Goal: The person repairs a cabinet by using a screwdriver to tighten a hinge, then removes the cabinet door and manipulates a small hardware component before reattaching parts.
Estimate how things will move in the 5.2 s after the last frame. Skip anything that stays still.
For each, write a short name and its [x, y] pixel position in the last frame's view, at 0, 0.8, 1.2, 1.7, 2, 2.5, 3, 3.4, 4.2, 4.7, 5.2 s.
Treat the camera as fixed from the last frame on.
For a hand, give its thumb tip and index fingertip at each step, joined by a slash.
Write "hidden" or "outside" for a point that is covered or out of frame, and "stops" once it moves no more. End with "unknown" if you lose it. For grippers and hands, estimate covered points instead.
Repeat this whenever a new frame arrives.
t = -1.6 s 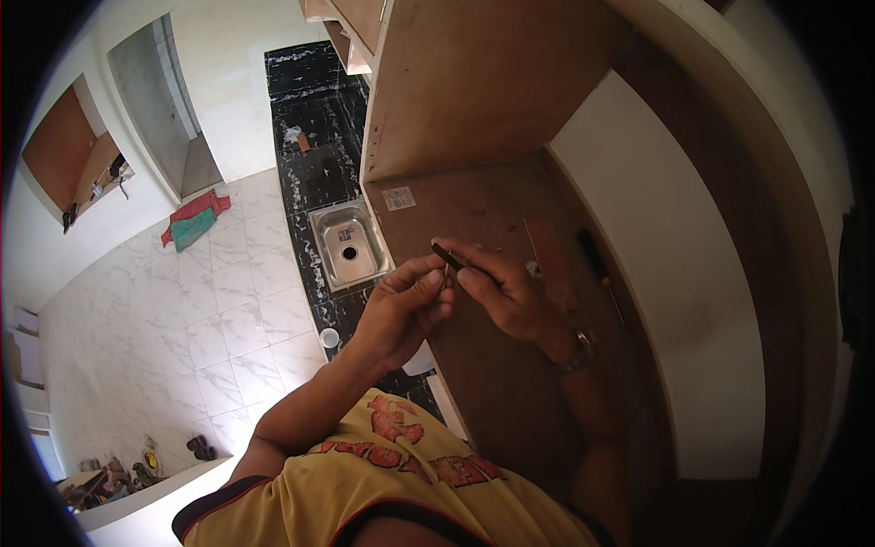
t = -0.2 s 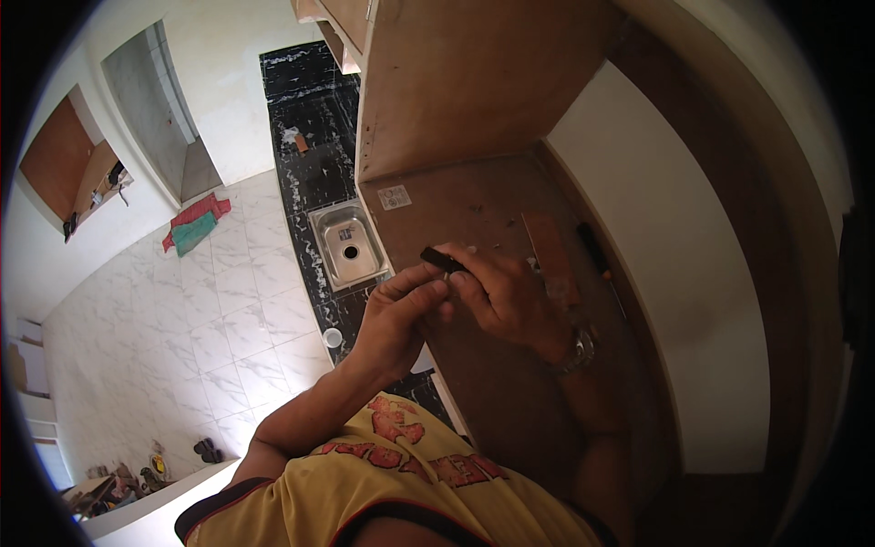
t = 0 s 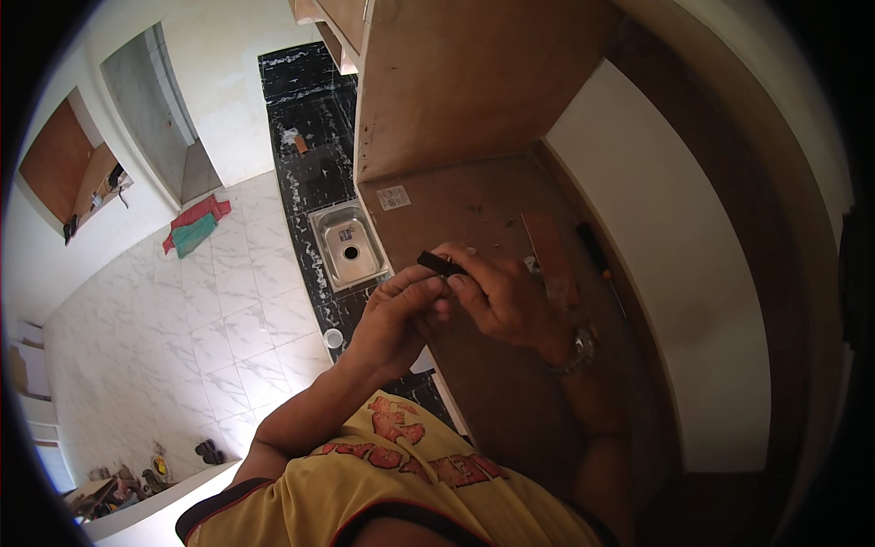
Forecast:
orange utility knife: [451, 269] [565, 229] [589, 279] stops
black and yellow screwdriver: [602, 265] [602, 265] [602, 265] [619, 275] [628, 271] hidden hidden hidden hidden hidden hidden
small wooden peg: [444, 279] [394, 266] [288, 143] hidden hidden hidden hidden hidden hidden hidden hidden
left hand: [427, 283]/[438, 270] [388, 277]/[396, 250] [301, 176]/[317, 154] unknown
right hand: [456, 280]/[443, 249] [556, 235]/[562, 224] [583, 240]/[584, 223] [594, 256]/[597, 247] [593, 260]/[599, 246] [518, 169]/[540, 124] outside unknown

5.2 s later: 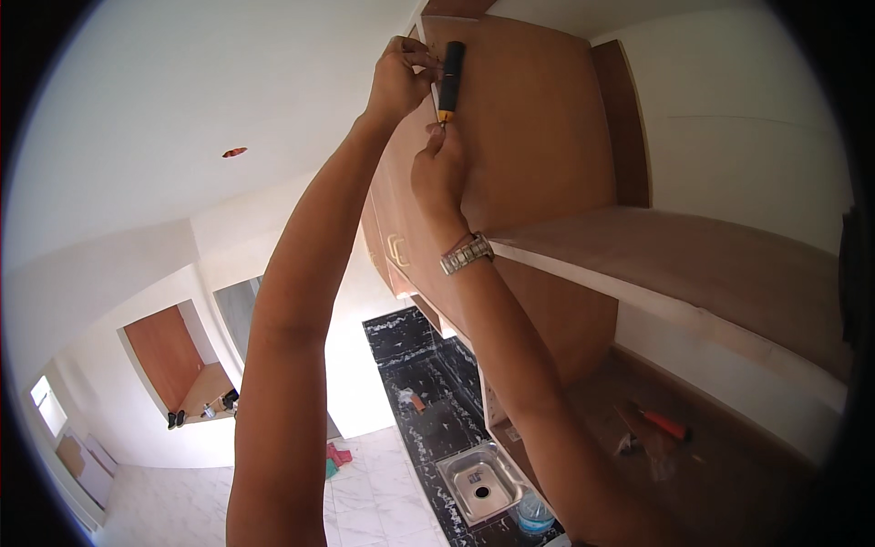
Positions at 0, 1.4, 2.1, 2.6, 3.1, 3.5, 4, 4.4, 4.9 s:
orange utility knife: [662, 423] [662, 423] [662, 423] [662, 423] [662, 423] [652, 410] [435, 232] [428, 112] [452, 94]
black and yellow screwdriver: [447, 101] [472, 103] [451, 104] [582, 376] [679, 402] stops
right hand: [434, 127]/[430, 126] [440, 137]/[424, 134] [440, 135]/[435, 131] [615, 391]/[609, 378] [691, 409]/[695, 407] [661, 418]/[668, 407] [426, 260]/[428, 262] [409, 109]/[403, 117] [426, 99]/[452, 82]

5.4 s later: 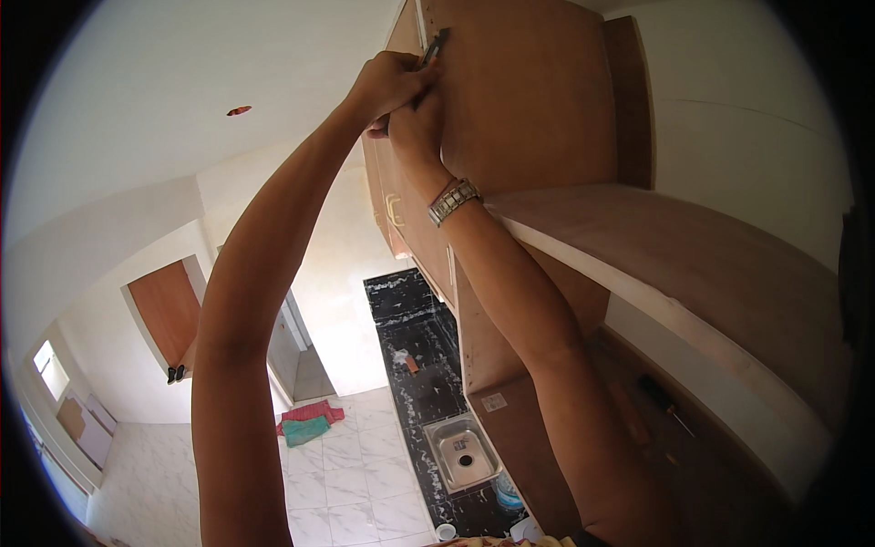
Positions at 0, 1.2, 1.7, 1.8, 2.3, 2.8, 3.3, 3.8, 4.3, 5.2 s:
orange utility knife: [425, 63] [412, 68] [426, 59] [426, 62] [424, 44] [425, 64] [433, 58] [424, 64] [424, 71] [425, 62]
left hand: [443, 69]/[425, 75] [420, 59]/[425, 78] [433, 57]/[431, 69] [434, 61]/[432, 73] [434, 55]/[425, 60] [428, 66]/[428, 71] [440, 60]/[431, 67] [424, 66]/[427, 73] [422, 63]/[425, 71] [432, 55]/[430, 69]
right hand: [396, 84]/[406, 71] [399, 86]/[415, 64] [406, 91]/[432, 57] [407, 94]/[427, 67] [407, 87]/[428, 62] [406, 105]/[430, 76] [413, 100]/[431, 78] [404, 108]/[426, 80] [401, 108]/[428, 77] [404, 95]/[425, 70]

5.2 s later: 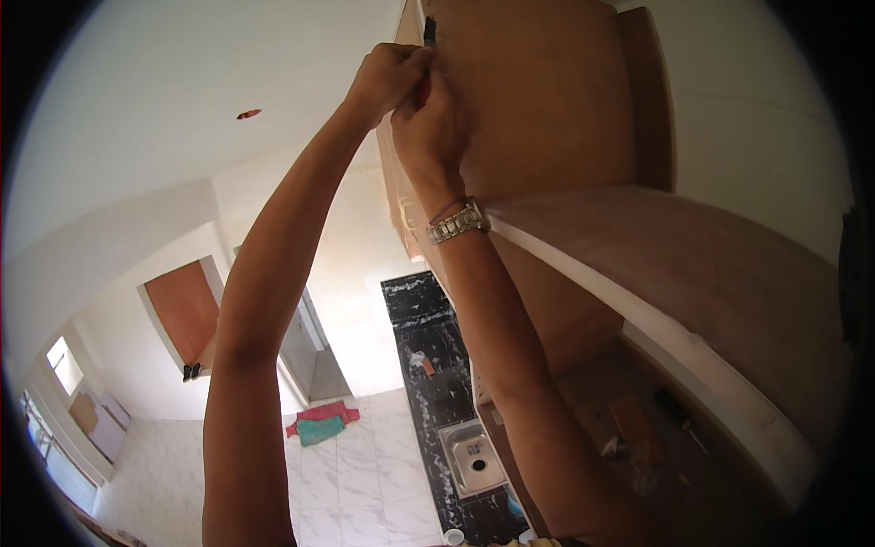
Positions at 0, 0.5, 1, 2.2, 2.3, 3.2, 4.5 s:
orange utility knife: [428, 62] [429, 90] [421, 63] [674, 439] [670, 442] hidden hidden
left hand: [433, 54]/[433, 69] [432, 68]/[429, 85] [426, 53]/[421, 74] [456, 463]/[459, 453] [483, 460]/[488, 447] [491, 482]/[494, 473] [568, 500]/[566, 484]
right hand: [406, 96]/[426, 70] [406, 105]/[439, 71] [402, 89]/[425, 62] [680, 448]/[684, 433] [677, 448]/[682, 435] [552, 488]/[563, 454] [516, 539]/[527, 530]

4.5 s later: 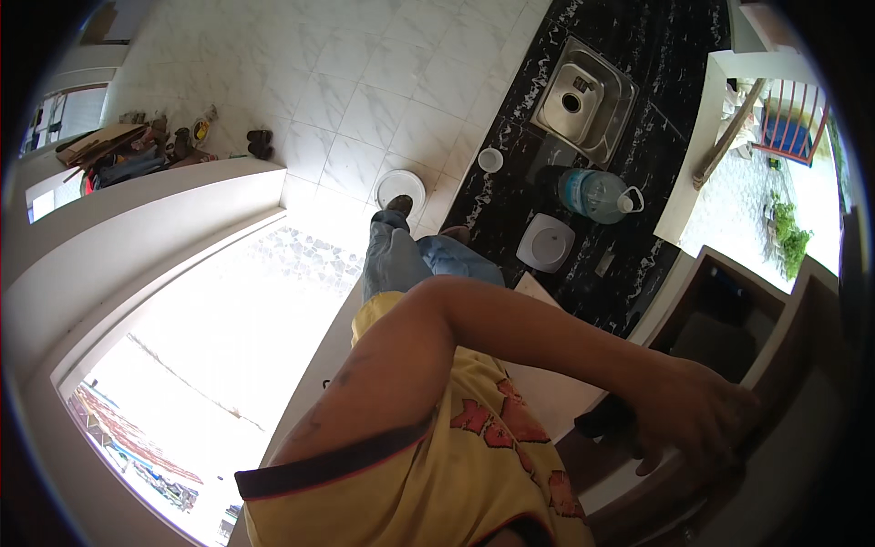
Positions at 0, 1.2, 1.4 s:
left hand: [678, 466]/[697, 455] [290, 153]/[289, 152] [186, 220]/[184, 224]
right hand: [603, 390]/[617, 381] [539, 177]/[542, 173] [457, 134]/[458, 145]

